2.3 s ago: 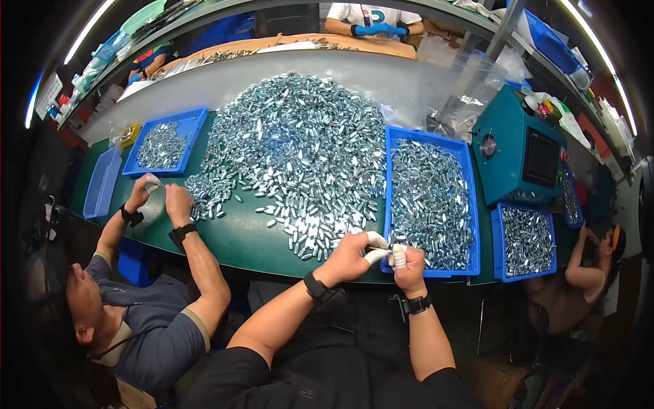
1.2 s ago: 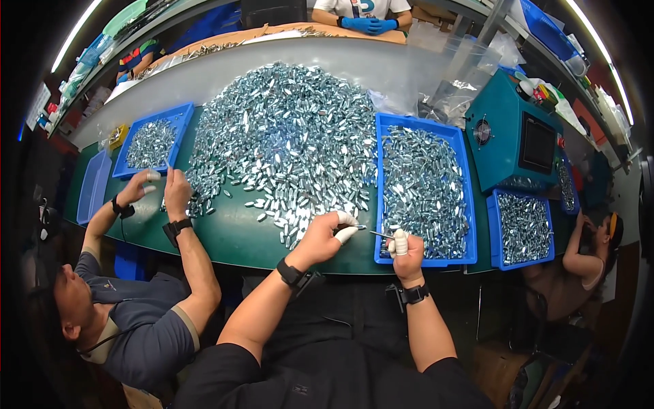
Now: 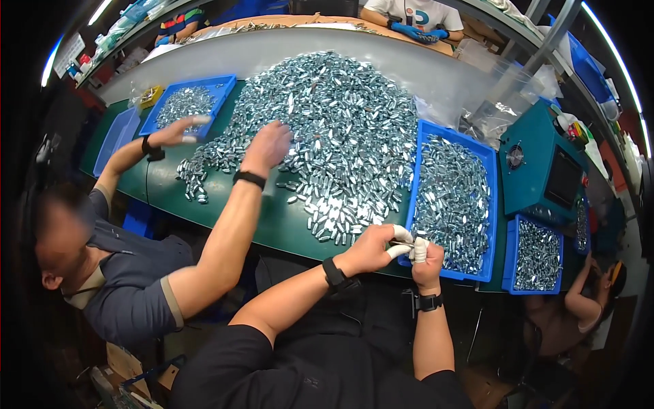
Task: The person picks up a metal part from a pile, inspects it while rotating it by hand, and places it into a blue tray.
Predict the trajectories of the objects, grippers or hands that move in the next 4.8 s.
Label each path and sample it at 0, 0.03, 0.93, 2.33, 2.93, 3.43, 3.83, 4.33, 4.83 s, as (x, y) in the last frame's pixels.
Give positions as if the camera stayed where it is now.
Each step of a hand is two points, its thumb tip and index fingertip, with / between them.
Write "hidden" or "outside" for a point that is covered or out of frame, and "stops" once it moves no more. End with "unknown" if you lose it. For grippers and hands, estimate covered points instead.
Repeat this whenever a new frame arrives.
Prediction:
thin metal hand tool: (409, 243) (408, 244) (425, 247) (418, 239) (421, 243) (425, 246) (438, 244) (432, 246) (431, 246)
small silver metal part: hidden hidden hidden (401, 229) (418, 242) (423, 241) hidden hidden hidden
left hand: (408, 246)/(409, 241) (407, 246)/(408, 241) (403, 212)/(403, 203) (398, 227)/(399, 223) (416, 239)/(411, 247) (422, 236)/(419, 240) (421, 206)/(423, 195) (381, 101)/(377, 81) (381, 123)/(384, 111)
right hand: (417, 240)/(412, 255) (416, 240)/(411, 255) (441, 239)/(430, 244) (427, 237)/(421, 247) (422, 241)/(418, 252) (431, 242)/(423, 255) (449, 245)/(434, 254) (448, 248)/(433, 264) (449, 246)/(434, 262)

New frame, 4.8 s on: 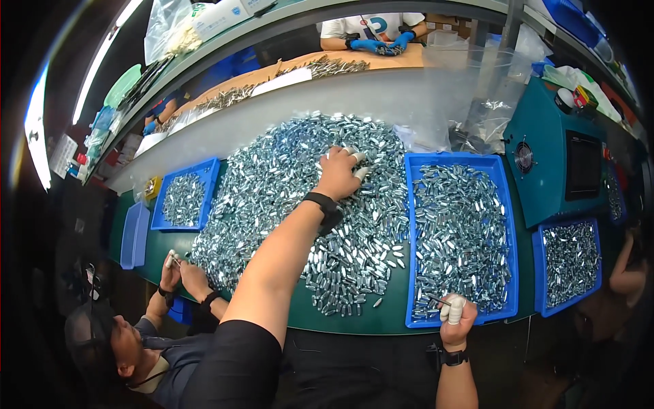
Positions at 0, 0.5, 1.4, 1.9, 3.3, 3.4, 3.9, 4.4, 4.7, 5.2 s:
thin metal hand tool: (439, 301) (443, 297) (443, 296) (444, 291) (415, 299) (413, 299) (410, 304) (421, 304) (420, 305) (441, 293)
small silver metal part: hidden hidden hidden hidden (383, 294) (386, 297) (399, 303) (416, 305) (414, 304) hidden
left hand: (364, 172)/(364, 157) (343, 233)/(345, 219) (328, 219)/(325, 201) (309, 236)/(301, 221) (378, 291)/(387, 290) (384, 300)/(391, 297) (395, 305)/(396, 300) (416, 309)/(414, 307) (411, 307)/(410, 304) (401, 288)/(399, 275)
right hand: (457, 299)/(446, 314) (456, 295)/(444, 308) (457, 291)/(446, 305) (456, 284)/(446, 300) (428, 294)/(420, 309) (426, 295)/(419, 310) (415, 301)/(415, 313) (422, 301)/(420, 315) (423, 302)/(420, 314) (457, 293)/(445, 306)

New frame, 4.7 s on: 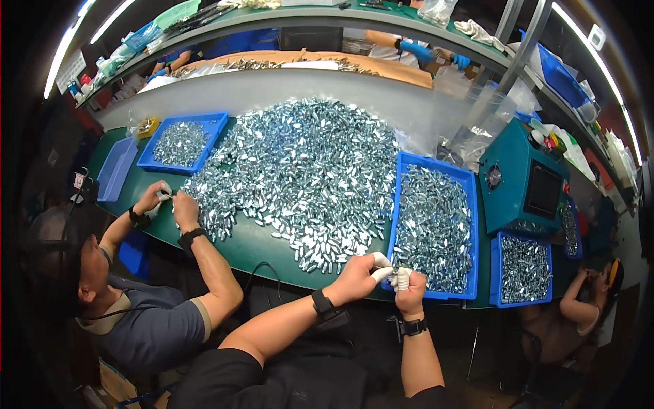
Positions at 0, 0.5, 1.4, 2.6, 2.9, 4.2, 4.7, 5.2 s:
thin metal hand tool: (395, 273) (414, 266) (391, 276) (396, 279) (402, 272) (389, 268) (390, 271) (396, 273)
small silver metal part: hidden hidden (377, 274) (396, 278) (401, 268) hidden hidden hidden
small silver metal part: hidden hidden hidden hidden hidden (371, 255) (377, 267) (391, 271)
left hand: (389, 270)/(388, 269) (381, 254)/(381, 243) (372, 276)/(378, 270) (395, 282)/(393, 278) (400, 274)/(400, 269) (366, 253)/(370, 251) (373, 266)/(374, 266) (392, 272)/(385, 276)
right hand: (399, 269)/(394, 283) (429, 266)/(416, 278) (400, 273)/(396, 288) (399, 276)/(394, 291) (408, 268)/(402, 286) (398, 266)/(394, 280) stops

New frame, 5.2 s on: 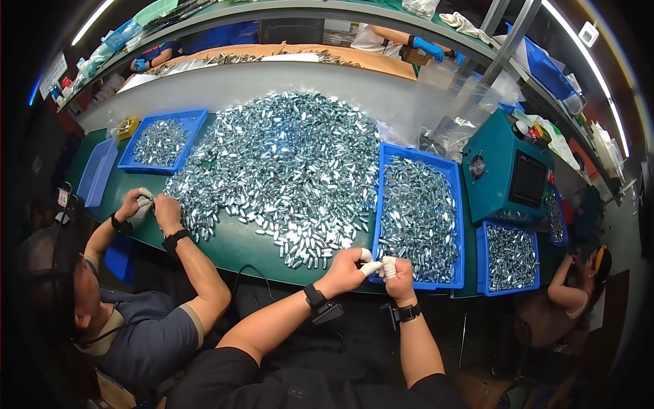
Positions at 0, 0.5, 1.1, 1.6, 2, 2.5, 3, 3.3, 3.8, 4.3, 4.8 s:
thin metal hand tool: (381, 265) (377, 262) (391, 259) (387, 259) (385, 258) (383, 258) (376, 260) (384, 261) (386, 261) (396, 257) (388, 259)
small silver metal part: hidden hidden hidden hidden hidden (345, 232) (364, 257) (378, 260) (380, 261) hidden hidden
left hand: (377, 264)/(371, 268) (374, 262)/(373, 260) (354, 236)/(354, 229) (326, 223)/(327, 218) (323, 223)/(329, 214) (342, 239)/(342, 233) (360, 258)/(360, 254) (380, 254)/(375, 268) (380, 258)/(378, 261) (362, 250)/(363, 239) (323, 235)/(324, 228)
right hand: (382, 260)/(380, 273) (380, 259)/(377, 273) (403, 256)/(392, 267) (399, 254)/(389, 268) (398, 255)/(389, 269) (396, 256)/(388, 270) (385, 256)/(381, 269) (388, 258)/(385, 270) (395, 255)/(390, 271) (410, 253)/(398, 263) (401, 254)/(392, 267)

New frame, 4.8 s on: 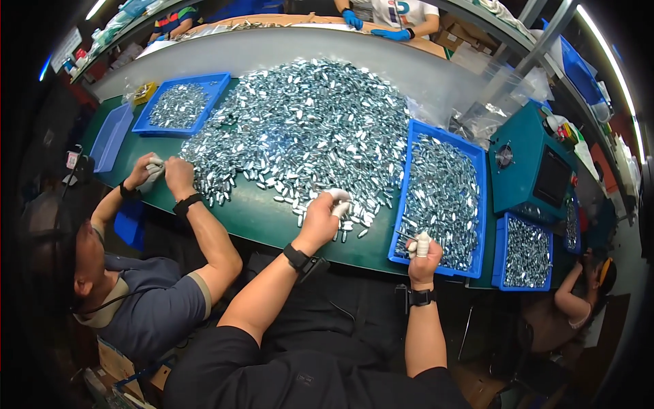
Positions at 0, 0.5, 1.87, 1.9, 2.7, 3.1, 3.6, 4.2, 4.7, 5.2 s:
thin metal hand tool: (410, 237) (396, 241) (417, 236) (416, 236) (406, 236) (405, 238) (403, 239) (408, 235) stops
small silver metal part: (347, 201) (388, 238) hidden hidden hidden hidden hidden hidden hidden hidden
small silver metal part: hidden hidden hidden hidden (381, 223) (389, 232) (394, 235) (402, 233) stops
left hand: (344, 206)/(346, 199) (383, 238)/(387, 232) (391, 232)/(392, 222) (380, 223)/(381, 212) (379, 224)/(377, 219) (383, 232)/(384, 228) (393, 233)/(387, 239) (401, 233)/(397, 239) (410, 241)/(408, 237) (400, 233)/(398, 231)
right hand: (424, 233)/(413, 246) (406, 235)/(401, 250) (430, 233)/(417, 244) (428, 233)/(416, 244) (418, 233)/(410, 247) (415, 232)/(408, 248) (412, 234)/(406, 250) (415, 230)/(408, 248) (420, 234)/(413, 252) (421, 233)/(411, 249)

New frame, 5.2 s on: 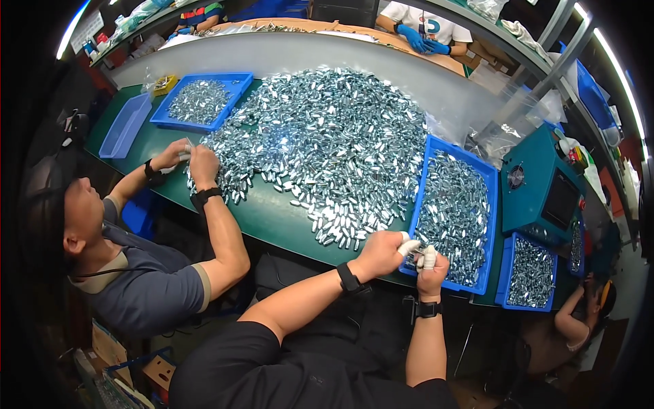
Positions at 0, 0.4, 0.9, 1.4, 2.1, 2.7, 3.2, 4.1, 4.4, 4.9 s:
thin metal hand tool: (422, 252) (429, 252) (421, 251) (416, 254) (415, 253) (430, 247) (421, 250) (414, 248) (407, 249) (405, 254)
small silver metal part: hidden hidden hidden (404, 252) (412, 249) (418, 241) hidden hidden hidden hidden
left hand: (412, 246)/(409, 245) (403, 232)/(404, 220) (367, 210)/(365, 204) (400, 250)/(404, 245) (414, 252)/(412, 253) (412, 240)/(414, 233) (362, 210)/(368, 203) (394, 240)/(401, 236) (395, 245)/(400, 241) (401, 254)/(401, 252)
right hand: (431, 248)/(420, 263) (441, 249)/(428, 263) (435, 248)/(423, 261) (427, 247)/(418, 264) (420, 249)/(411, 264) (439, 247)/(426, 259) (434, 247)/(422, 260) (426, 246)/(417, 262) (415, 247)/(409, 263) (411, 250)/(405, 263)

